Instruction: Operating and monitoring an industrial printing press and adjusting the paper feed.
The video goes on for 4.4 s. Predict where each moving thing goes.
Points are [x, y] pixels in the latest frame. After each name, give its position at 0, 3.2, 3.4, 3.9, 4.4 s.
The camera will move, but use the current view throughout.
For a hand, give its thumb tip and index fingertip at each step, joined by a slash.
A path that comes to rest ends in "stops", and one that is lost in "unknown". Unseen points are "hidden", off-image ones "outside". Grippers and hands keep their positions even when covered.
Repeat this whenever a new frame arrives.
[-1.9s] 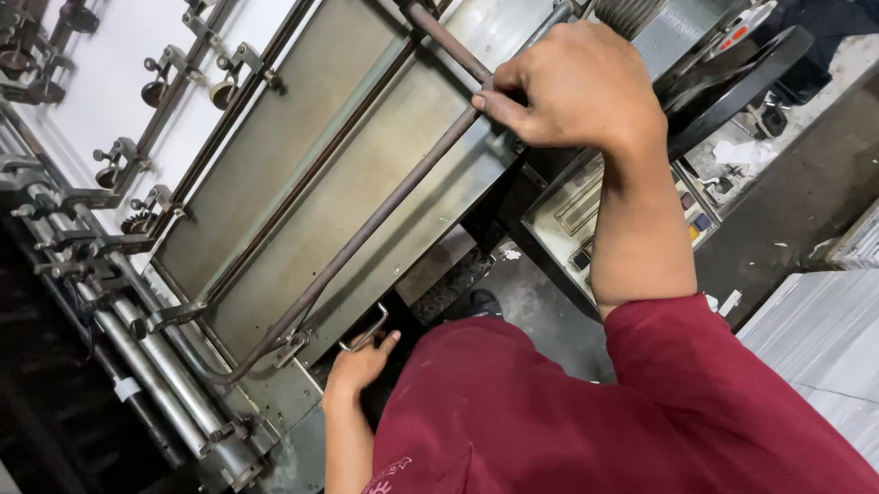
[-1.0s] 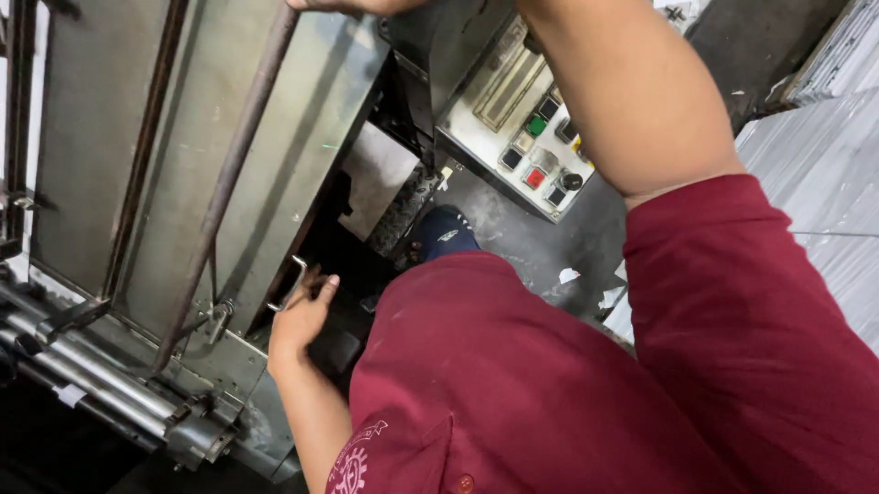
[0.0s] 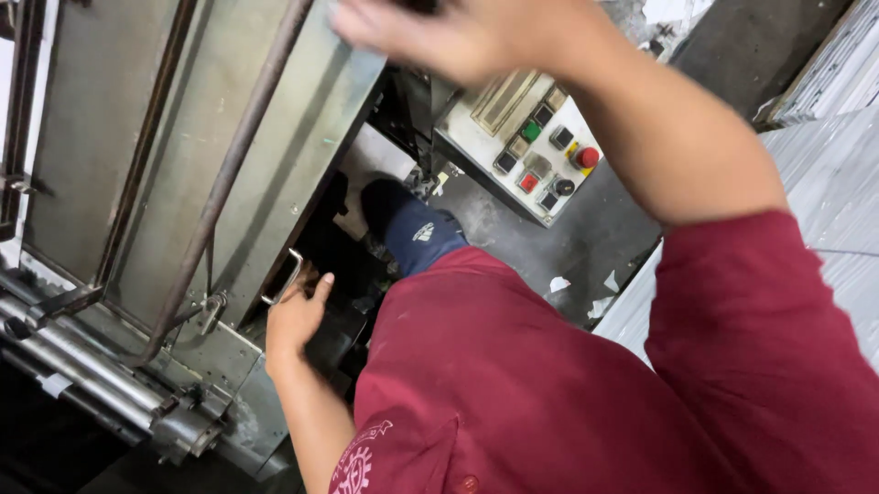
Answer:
left hand: [329, 279]/[306, 267] [349, 308]/[337, 303] [334, 320]/[313, 302] [335, 314]/[317, 295] [337, 308]/[322, 294]
right hand: [396, 68]/[413, 79] outside [341, 47]/[395, 37] [238, 68]/[295, 50] [265, 68]/[325, 55]

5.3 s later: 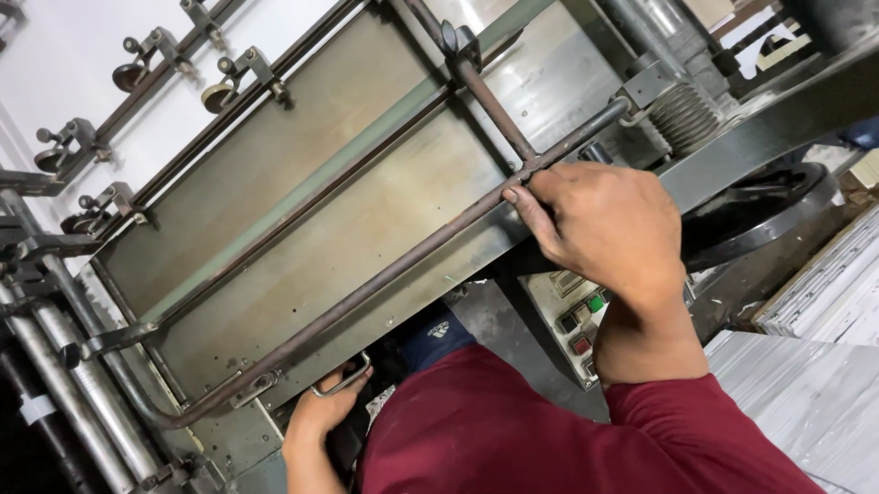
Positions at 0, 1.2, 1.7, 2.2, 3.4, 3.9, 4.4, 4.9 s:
left hand: [368, 369]/[355, 356] [357, 361]/[336, 340] [355, 363]/[340, 349] [349, 355]/[322, 335] unknown
right hand: [514, 193]/[542, 196] [539, 189]/[567, 191] [542, 190]/[570, 191] [547, 185]/[573, 192] [552, 190]/[578, 180] [575, 186]/[598, 157] [570, 184]/[596, 149] [528, 178]/[552, 150]

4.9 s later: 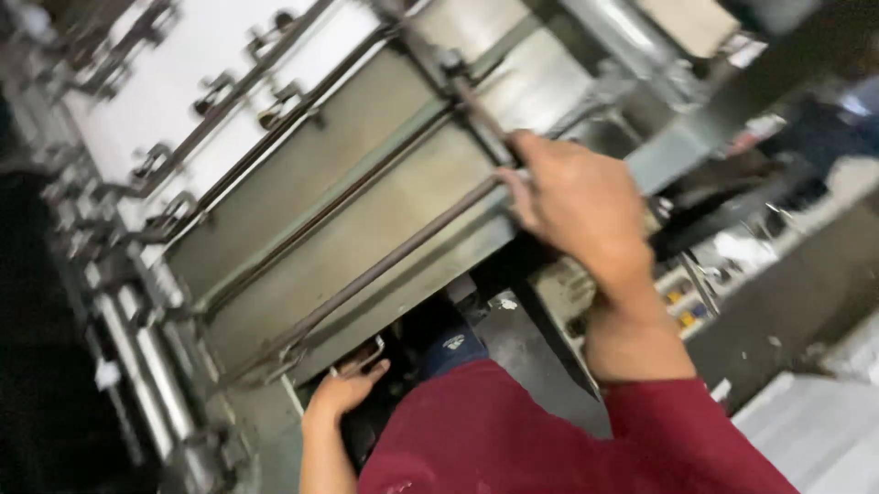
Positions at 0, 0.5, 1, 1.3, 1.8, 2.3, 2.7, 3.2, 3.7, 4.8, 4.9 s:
left hand: [386, 366]/[371, 351] [368, 380]/[355, 355] [365, 387]/[352, 369] [362, 385]/[352, 370] [361, 382]/[354, 373] [361, 383]/[351, 367] [363, 381]/[355, 373] [361, 382]/[352, 371] [360, 382]/[352, 372] [362, 373]/[351, 352] [371, 366]/[358, 341]
right hand: [504, 171]/[524, 147] [477, 196]/[485, 171] [497, 200]/[522, 188] [508, 197]/[525, 189] [514, 194]/[535, 182] [514, 190]/[531, 188] [498, 186]/[511, 181] [498, 185]/[516, 184] [512, 188]/[534, 188] [466, 189]/[503, 188] [467, 178]/[504, 173]

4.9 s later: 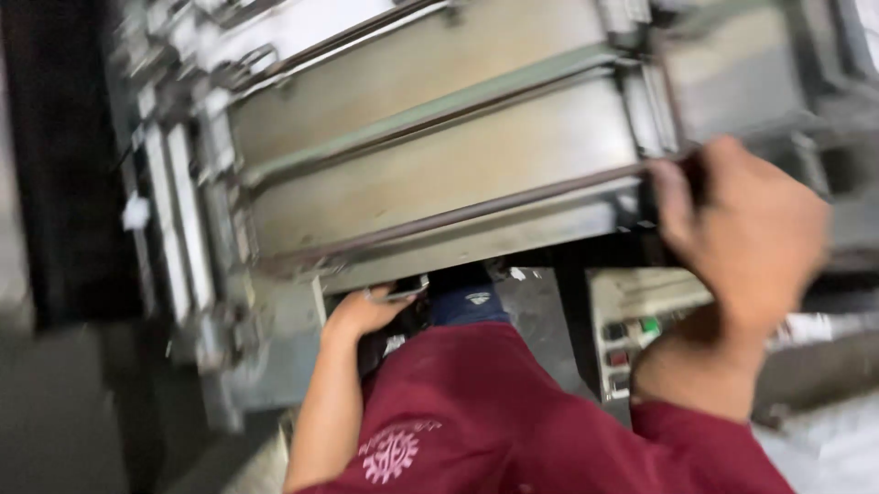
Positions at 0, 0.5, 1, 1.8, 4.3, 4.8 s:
left hand: [411, 301]/[404, 272] [426, 308]/[416, 294] [424, 309]/[413, 287] [413, 307]/[405, 286] [445, 301]/[447, 285] [460, 308]/[462, 300]
right hand: [656, 162]/[705, 173] [695, 181]/[740, 187] [699, 187]/[742, 193] [673, 189]/[714, 193] unknown

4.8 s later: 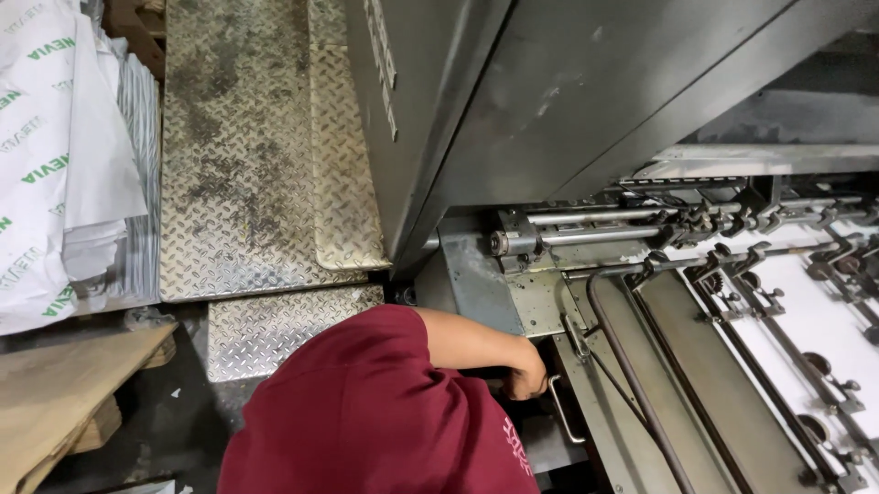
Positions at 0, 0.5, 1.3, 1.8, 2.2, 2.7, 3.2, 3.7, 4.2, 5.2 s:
left hand: [516, 398]/[518, 396] [518, 344]/[516, 342] [546, 366]/[551, 352] [543, 365]/[546, 349] [537, 357]/[537, 342] [529, 348]/[525, 335] [530, 347]/[526, 333] [522, 342]/[524, 329] stops

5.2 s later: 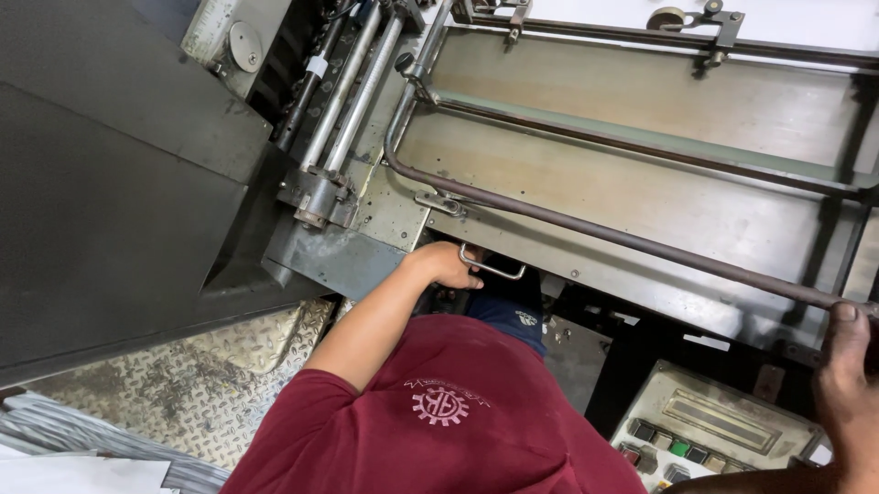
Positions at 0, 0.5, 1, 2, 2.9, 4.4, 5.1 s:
left hand: [478, 288]/[472, 270] [483, 279]/[477, 262] [496, 282]/[493, 265] [504, 281]/[499, 260] [477, 284]/[471, 270] stops

